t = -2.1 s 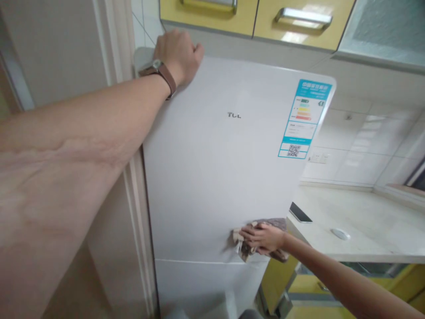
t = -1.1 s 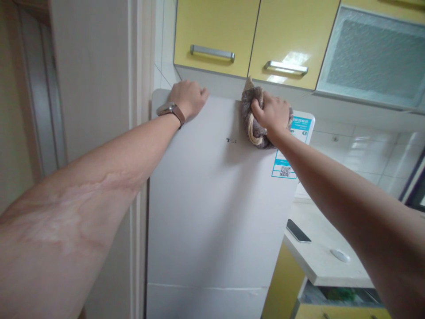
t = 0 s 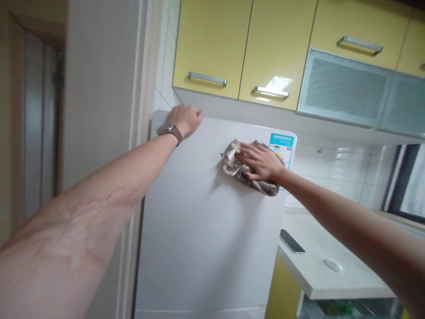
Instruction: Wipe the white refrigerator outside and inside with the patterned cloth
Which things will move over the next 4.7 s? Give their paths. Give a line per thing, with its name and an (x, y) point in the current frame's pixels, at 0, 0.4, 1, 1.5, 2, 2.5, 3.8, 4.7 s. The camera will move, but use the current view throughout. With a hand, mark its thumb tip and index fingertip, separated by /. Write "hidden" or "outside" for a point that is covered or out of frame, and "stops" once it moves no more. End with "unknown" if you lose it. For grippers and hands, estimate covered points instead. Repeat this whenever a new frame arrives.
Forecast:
brown and cream patterned cloth: (252, 167) (260, 151) (230, 196) (247, 160) (250, 138) (251, 136) stops
right hand: (243, 174)/(236, 157) (247, 150)/(248, 135) (221, 217)/(211, 193) (235, 174)/(228, 156) (239, 130)/(244, 122) (240, 127)/(243, 121) (239, 129)/(245, 118) (238, 129)/(244, 115)

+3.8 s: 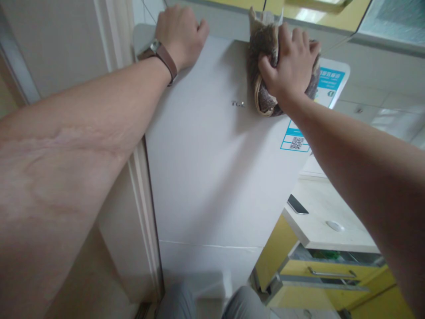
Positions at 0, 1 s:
right hand: (261, 58)/(272, 38) (259, 57)/(272, 30)

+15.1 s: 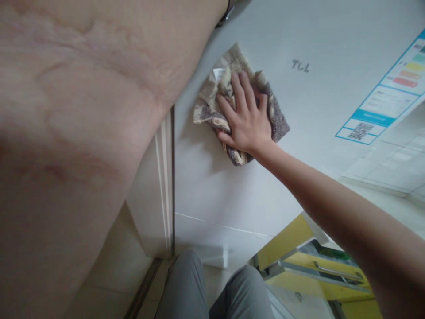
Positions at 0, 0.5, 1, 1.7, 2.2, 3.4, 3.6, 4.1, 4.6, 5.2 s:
brown and cream patterned cloth: (240, 106) (202, 154) (224, 209) (358, 2) outside outside outside outside outside (356, 123)
right hand: (217, 133)/(216, 97) (188, 169)/(181, 145) (220, 222)/(214, 214) outside outside outside outside outside/(419, 0) outside (335, 122)/(356, 89)

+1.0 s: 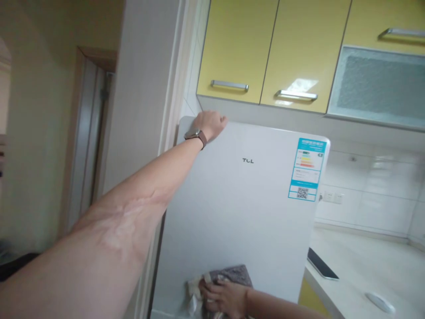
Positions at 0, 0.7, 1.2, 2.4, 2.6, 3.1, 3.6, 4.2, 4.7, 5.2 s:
brown and cream patterned cloth: (219, 291) (266, 137) (266, 135) (266, 135) (267, 135) (301, 144) (310, 150) (297, 188) (261, 175) (270, 163)
right hand: (216, 317)/(207, 302) (257, 128)/(262, 125) (256, 122)/(263, 126) (257, 123)/(263, 125) (257, 124)/(262, 126) (291, 132)/(293, 134) (306, 139)/(307, 136) (285, 188)/(288, 168) (250, 185)/(242, 167) (259, 165)/(259, 148)

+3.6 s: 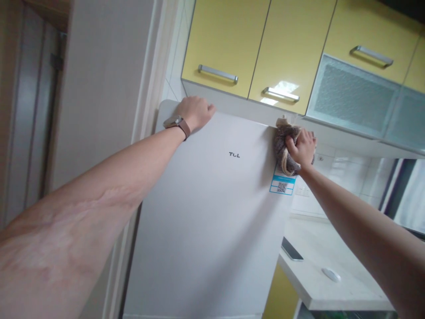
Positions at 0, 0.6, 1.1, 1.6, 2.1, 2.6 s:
brown and cream patterned cloth: (291, 148) (278, 184) (245, 171) (255, 158) (251, 243) (285, 187)
right hand: (288, 137)/(289, 134) (267, 183)/(270, 165) (235, 180)/(227, 162) (244, 160)/(245, 143) (243, 256)/(234, 234) (278, 192)/(272, 176)

